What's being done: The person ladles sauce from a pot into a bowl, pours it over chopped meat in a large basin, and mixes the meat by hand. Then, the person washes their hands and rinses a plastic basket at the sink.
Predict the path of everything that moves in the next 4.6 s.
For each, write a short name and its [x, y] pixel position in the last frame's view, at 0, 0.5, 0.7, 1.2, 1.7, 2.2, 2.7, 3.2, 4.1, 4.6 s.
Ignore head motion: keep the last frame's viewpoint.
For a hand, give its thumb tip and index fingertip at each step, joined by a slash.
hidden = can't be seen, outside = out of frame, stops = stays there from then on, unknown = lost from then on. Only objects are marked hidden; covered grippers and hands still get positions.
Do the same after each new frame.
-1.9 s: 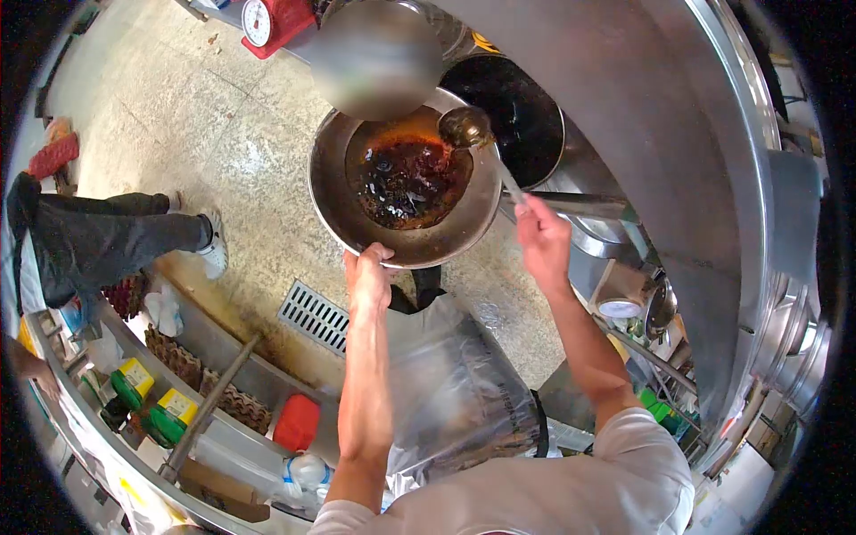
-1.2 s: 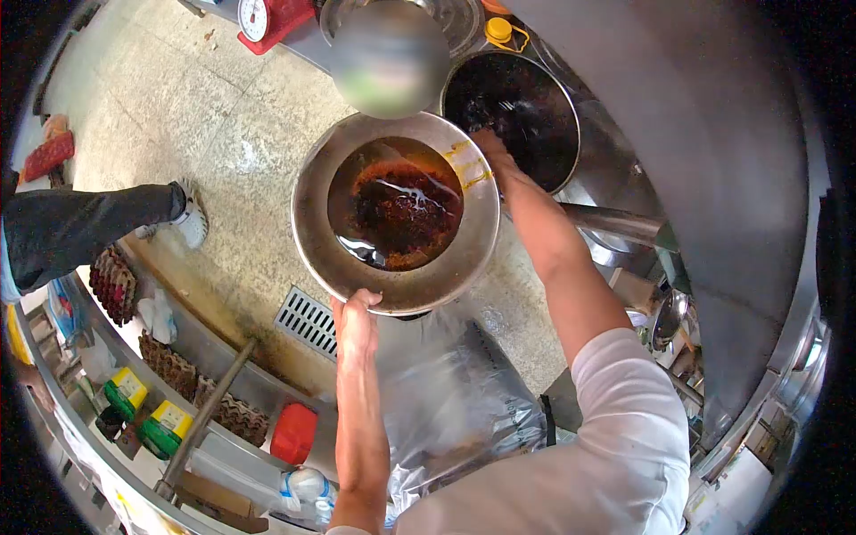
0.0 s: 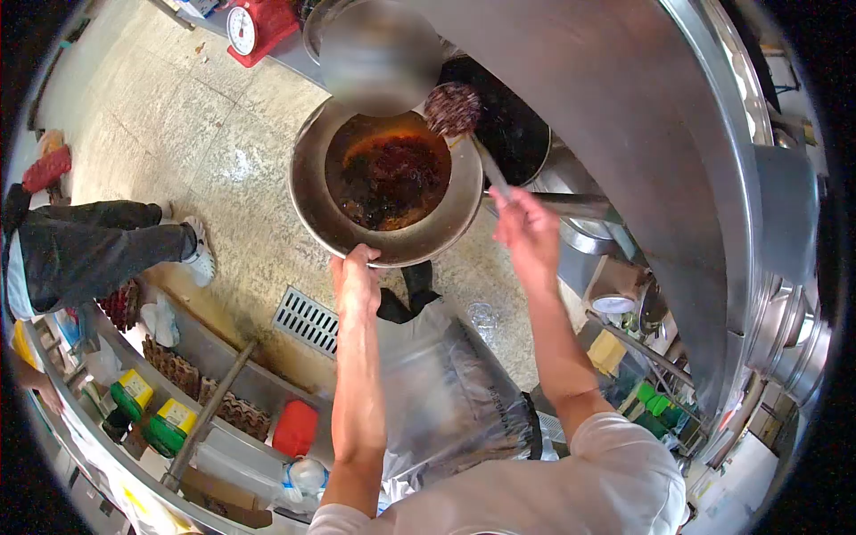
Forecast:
steel mixing bowl: [387, 178] [371, 188] [359, 201] [348, 221] [331, 211] [311, 227] [327, 246] [417, 326] [641, 495] outside
metal ladle: [468, 131] [461, 148] [483, 142] hidden hidden hidden hidden hidden hidden hidden
round steel pot lid: [372, 27] [372, 27] [372, 27] [372, 27] [387, 31] [365, 46] [478, 115] [568, 171] hidden hidden
left hand: [369, 251]/[364, 236] [356, 261]/[348, 241] [347, 275]/[337, 255] [339, 299]/[320, 275] [330, 290]/[314, 271] [311, 307]/[301, 285] [316, 336]/[301, 306] [354, 405]/[342, 371] [638, 501]/[640, 496] outside
right hand: [496, 202]/[491, 199] [519, 204]/[501, 203] [503, 180]/[494, 183] [494, 185]/[502, 189] [375, 30]/[368, 10] [368, 11]/outside [471, 109]/[483, 89] [569, 355]/[574, 336] outside outside

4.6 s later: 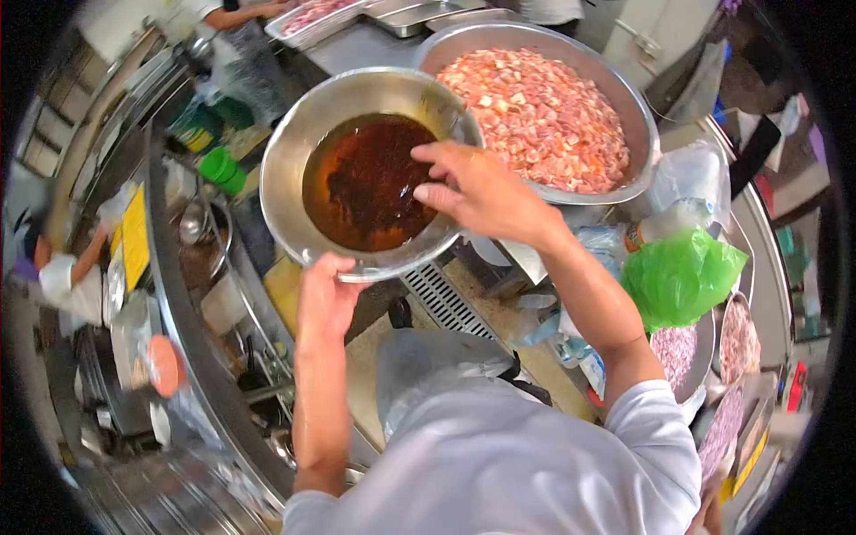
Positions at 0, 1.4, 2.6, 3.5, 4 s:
steel mixing bowl: [372, 174] [495, 25] [550, 30] [513, 15] [554, 49]
pile of chopped meat: [538, 118] [538, 118] [538, 118] [521, 127] [505, 115]
left hand: [346, 261]/[351, 239] [454, 26]/[456, 5] [497, 11]/outside outside [555, 9]/[566, 10]
right hand: [426, 193]/[424, 155] [549, 94]/[556, 98] [502, 26]/[523, 23] [572, 141]/[562, 136] [519, 36]/[531, 31]

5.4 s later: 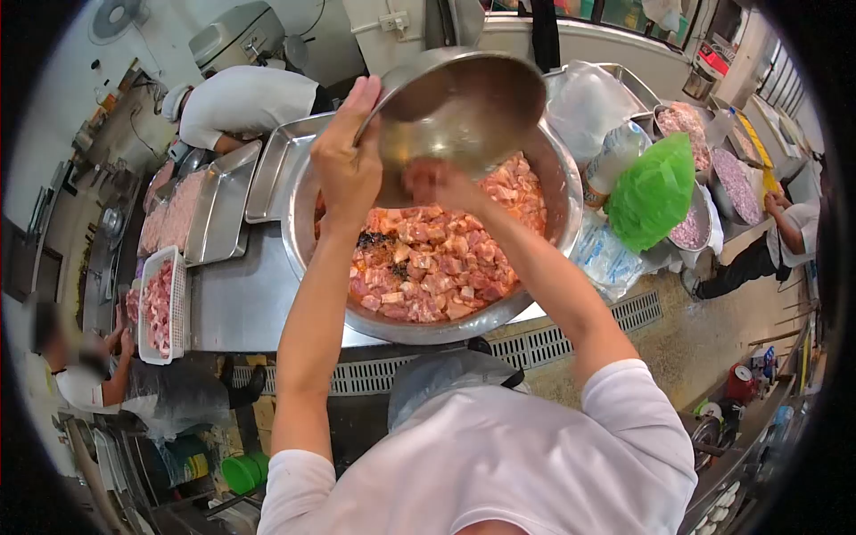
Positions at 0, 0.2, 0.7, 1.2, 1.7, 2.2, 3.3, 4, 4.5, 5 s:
steel mixing bowl: [448, 127] [428, 144] [370, 159] [309, 234] [320, 457] [279, 528] [200, 484] [153, 480] [155, 498] [156, 514]
left hand: [373, 116]/[375, 82] [348, 137]/[348, 103] [284, 184]/[269, 163] [246, 352]/[239, 338] [345, 525]/[322, 524] outside [199, 516]/[199, 518] [149, 503]/[152, 507] [149, 506]/[154, 513] [148, 516]/[154, 524]
right hand: [421, 193]/[410, 182] [442, 166]/[435, 149] [427, 211]/[426, 203] [358, 275]/[352, 245] [303, 485]/[294, 488] outside [177, 491]/[178, 493] [138, 485]/[138, 486] [136, 494]/[137, 496] [143, 512]/[144, 513]

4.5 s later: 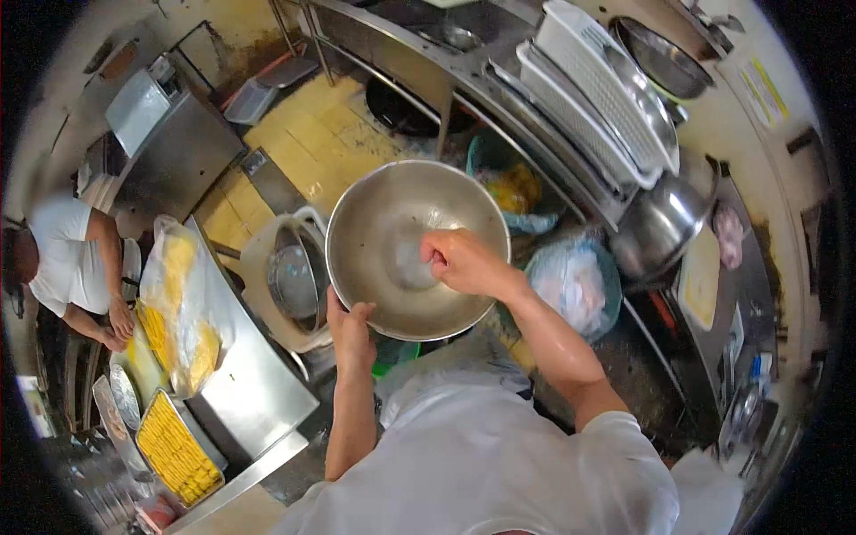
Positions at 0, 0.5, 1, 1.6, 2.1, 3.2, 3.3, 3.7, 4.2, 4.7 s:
steel mixing bowl: [417, 250] [394, 163] [411, 44] [456, 35] [486, 36] [486, 36] [486, 36] hidden hidden hidden
left hand: [370, 307]/[352, 277] [368, 191]/[345, 178] [372, 31]/[370, 31] [434, 16]/[438, 22] [457, 13]/[461, 22] [429, 143]/[428, 157] [427, 168]/[424, 182] [455, 279]/[453, 296] [448, 448]/[441, 459] outside
right hand: [439, 264]/[433, 260] [410, 138]/[404, 137] [402, 8]/[404, 10] outside [464, 17]/[467, 19] [401, 173]/[402, 185] [394, 194]/[394, 208] [401, 305]/[391, 323] [379, 446]/[364, 453] outside

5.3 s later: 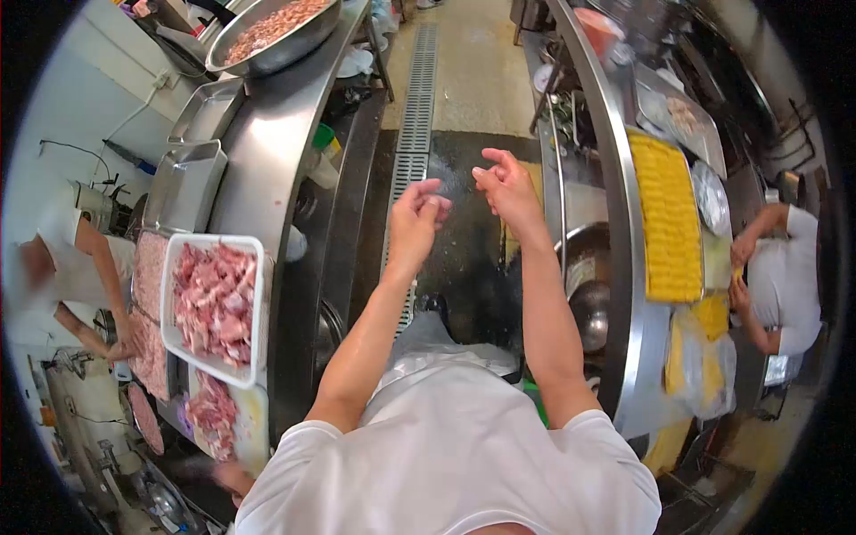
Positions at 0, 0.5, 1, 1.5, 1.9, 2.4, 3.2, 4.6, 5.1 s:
pile of chopped meat: [276, 27] [276, 27] [276, 27] [285, 21] [292, 42] [289, 37] [289, 35] [287, 19] [290, 24]
left hand: [436, 200]/[438, 184] [358, 40]/[352, 39] [253, 27]/[247, 38] [251, 33]/[252, 42] [243, 75]/[247, 79] [245, 80]/[246, 93] [258, 44]/[258, 58] [251, 37]/[254, 44] [259, 40]/[262, 46]
right hand: [474, 169]/[483, 154] [396, 24]/[402, 21] outside [276, 36]/[279, 36] [297, 22]/[303, 21] [285, 16]/[287, 18] [277, 27]/[277, 35] [268, 13]/[269, 17] [281, 20]/[277, 26]

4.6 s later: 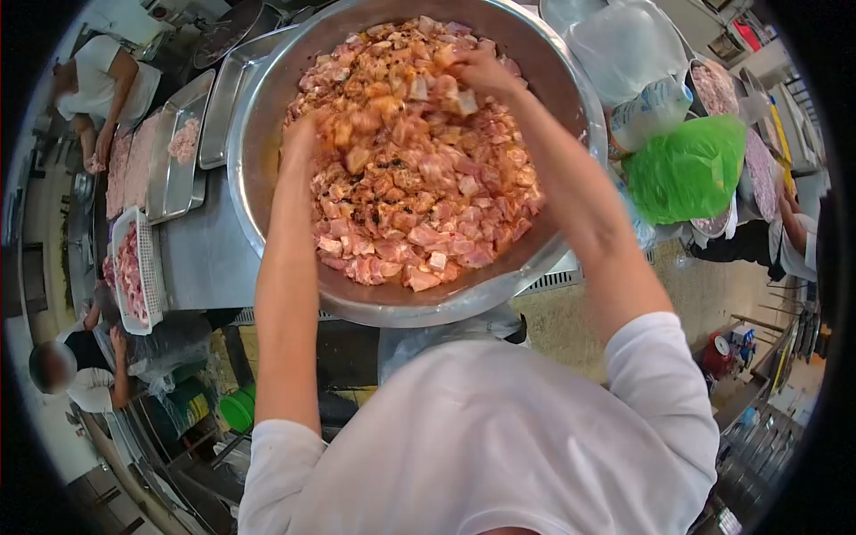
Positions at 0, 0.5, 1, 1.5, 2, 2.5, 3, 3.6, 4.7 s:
left hand: [318, 112]/[328, 117] [363, 105]/[371, 108] [363, 106]/[370, 110] [342, 125]/[344, 131] [322, 145]/[321, 151] [288, 145]/[284, 150] [353, 53]/[367, 60] [346, 73]/[359, 78] [366, 97]/[372, 99]
right hand: [448, 70]/[450, 71] [425, 123]/[428, 110] [424, 115]/[432, 118] [454, 127]/[465, 131] [472, 258]/[475, 241] [455, 72]/[456, 67] [426, 71]/[430, 73] [414, 68]/[414, 66] [414, 107]/[417, 107]

